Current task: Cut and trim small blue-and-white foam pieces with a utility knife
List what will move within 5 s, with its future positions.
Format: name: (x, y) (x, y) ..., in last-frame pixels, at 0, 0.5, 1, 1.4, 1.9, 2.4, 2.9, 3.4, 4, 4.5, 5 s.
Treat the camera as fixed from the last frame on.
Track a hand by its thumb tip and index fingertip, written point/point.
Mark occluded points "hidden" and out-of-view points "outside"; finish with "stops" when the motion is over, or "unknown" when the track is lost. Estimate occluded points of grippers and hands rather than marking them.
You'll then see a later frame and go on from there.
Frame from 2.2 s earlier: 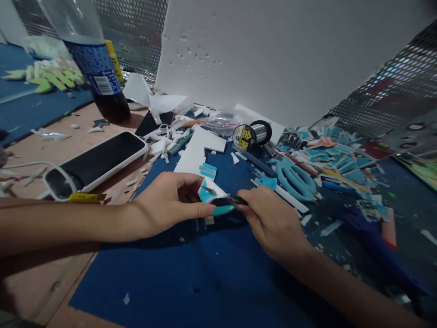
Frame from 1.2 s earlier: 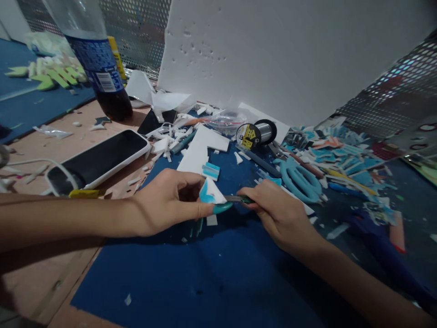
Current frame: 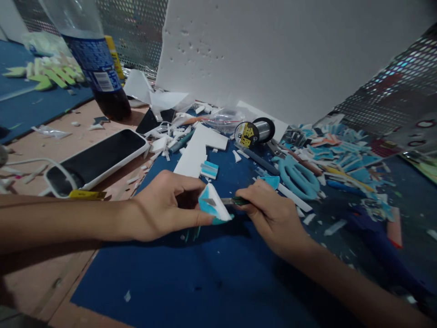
small blue-and-white foam piece: (213, 203) (215, 210) (215, 211) (212, 204) (211, 199) (211, 202) (210, 204) (210, 207) (211, 211) (211, 213) (211, 209)
green-handled utility knife: (238, 201) (234, 204) (246, 187) (246, 191) (239, 210) (237, 213) (238, 214) (235, 217) (238, 217) (235, 218) (234, 214)
left hand: (214, 215)/(198, 214) (213, 218)/(199, 218) (218, 223)/(196, 220) (216, 218)/(192, 214) (214, 214)/(192, 212) (216, 214)/(196, 214) (215, 217)/(197, 217) (210, 217)/(202, 219) (215, 223)/(206, 220) (214, 219)/(209, 216) (207, 214)/(211, 206)
right hand: (242, 196)/(237, 206) (238, 198)/(233, 207) (244, 187)/(243, 200) (251, 196)/(246, 210) (242, 202)/(241, 217) (242, 204)/(241, 218) (241, 205)/(241, 219) (237, 208)/(237, 220) (240, 206)/(240, 220) (236, 209)/(236, 220) (237, 206)/(237, 218)

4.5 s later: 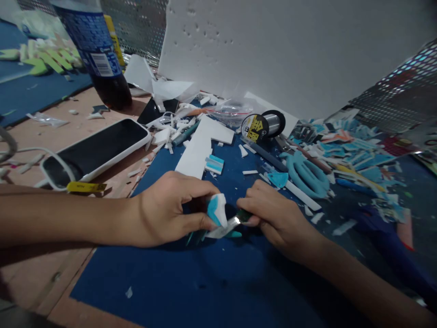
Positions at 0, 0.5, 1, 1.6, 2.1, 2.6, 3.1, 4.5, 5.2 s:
small blue-and-white foam piece: (218, 210) (217, 205) (216, 199) (217, 200) (217, 205) (219, 209) (219, 212) (220, 220) (219, 220)
green-handled utility knife: (242, 216) (241, 212) (241, 208) (245, 208) (240, 211) (238, 213) (236, 214) (233, 216) (232, 216)
left hand: (221, 216)/(215, 214) (213, 211)/(218, 203) (221, 211)/(224, 186) (221, 209)/(230, 182) (207, 200)/(231, 187) (209, 203)/(230, 192) (222, 217)/(230, 192) (228, 224)/(238, 198) (227, 225)/(238, 199)

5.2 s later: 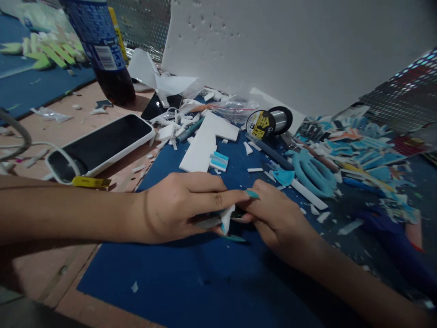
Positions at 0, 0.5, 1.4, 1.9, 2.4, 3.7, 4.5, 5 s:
small blue-and-white foam piece: (226, 218) (228, 211) (224, 197) (224, 199) (226, 204) (228, 222) (228, 227) (229, 226)
green-handled utility knife: (238, 214) (240, 208) (258, 204) (259, 200) (255, 199) (246, 213) stops
left hand: (234, 223)/(245, 197) (232, 226)/(238, 187) (233, 210)/(236, 175) (233, 210)/(238, 173) (235, 222)/(234, 183) (236, 242)/(246, 203) (238, 246)/(247, 209) (237, 247)/(245, 208)
right hand: (250, 200)/(245, 220) (250, 201)/(249, 221) (266, 194)/(258, 211) (270, 193)/(255, 206) (260, 194)/(271, 223) (257, 206)/(267, 231) (256, 212)/(266, 236) (253, 211)/(268, 238)

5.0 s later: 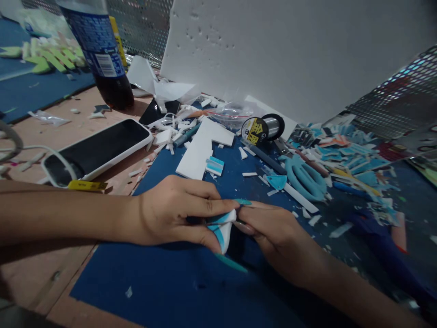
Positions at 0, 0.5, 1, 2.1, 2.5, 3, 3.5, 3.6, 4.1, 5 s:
small blue-and-white foam piece: (223, 230) (223, 228) (226, 228) (227, 230) (219, 204) (219, 200) (221, 204) (221, 204) (219, 202) (220, 192)
green-handled utility knife: (238, 216) (238, 214) (243, 212) (244, 216) (255, 196) (241, 210) (238, 215) (239, 214) (238, 213) (236, 199)
left hand: (230, 249)/(238, 211) (229, 246)/(237, 205) (224, 246)/(243, 207) (223, 244)/(246, 205) (228, 220)/(228, 189) (223, 216)/(230, 188) (223, 219)/(234, 196) (224, 218)/(234, 196) (220, 209)/(232, 192) (217, 203)/(230, 183)
right hand: (246, 214)/(260, 241) (242, 212)/(259, 241) (249, 212)/(256, 242) (246, 218)/(255, 246) (265, 194)/(256, 215) (250, 206)/(244, 218) (247, 211)/(242, 222) (247, 211)/(243, 222) (244, 205)/(243, 220) (245, 194)/(243, 210)

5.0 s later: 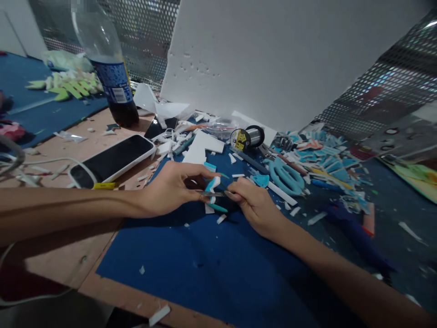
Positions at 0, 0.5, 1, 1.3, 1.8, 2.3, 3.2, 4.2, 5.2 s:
green-handled utility knife: (226, 194) (227, 194) (230, 188) (237, 186) (233, 192) (237, 193) (235, 193) (232, 194) (236, 188)
right hand: (232, 189)/(233, 203) (231, 188)/(227, 199) (242, 183)/(237, 198) (246, 181)/(247, 199) (219, 194)/(214, 197) (224, 191)/(219, 195) (242, 189)/(236, 196) (237, 189)/(231, 198) (245, 180)/(239, 192)

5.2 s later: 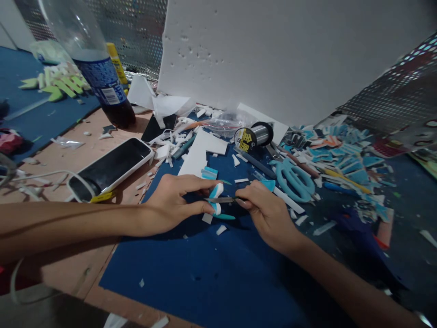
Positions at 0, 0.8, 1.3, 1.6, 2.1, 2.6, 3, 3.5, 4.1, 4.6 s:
small blue-and-white foam piece: (216, 197) (213, 196) (212, 196) (212, 196) (214, 200) (209, 197) (207, 193) (205, 190) (213, 193) (221, 192)
green-handled utility knife: (236, 200) (240, 199) (235, 210) (234, 208) (234, 202) (244, 198) (246, 193) (240, 208) (254, 189) (252, 192)
left hand: (213, 205)/(219, 187) (216, 205)/(220, 181) (214, 203)/(216, 187) (214, 201)/(221, 184) (216, 211)/(222, 186) (218, 207)/(206, 188) (216, 204)/(209, 183) (214, 197)/(211, 186) (223, 200)/(222, 193) (216, 205)/(233, 190)
right hand: (246, 194)/(240, 204) (247, 196)/(248, 212) (241, 204)/(239, 215) (242, 202)/(239, 212) (242, 200)/(241, 213) (243, 184)/(243, 217) (230, 195)/(223, 200) (234, 199)/(237, 234) (242, 192)/(238, 205) (229, 193)/(239, 200)

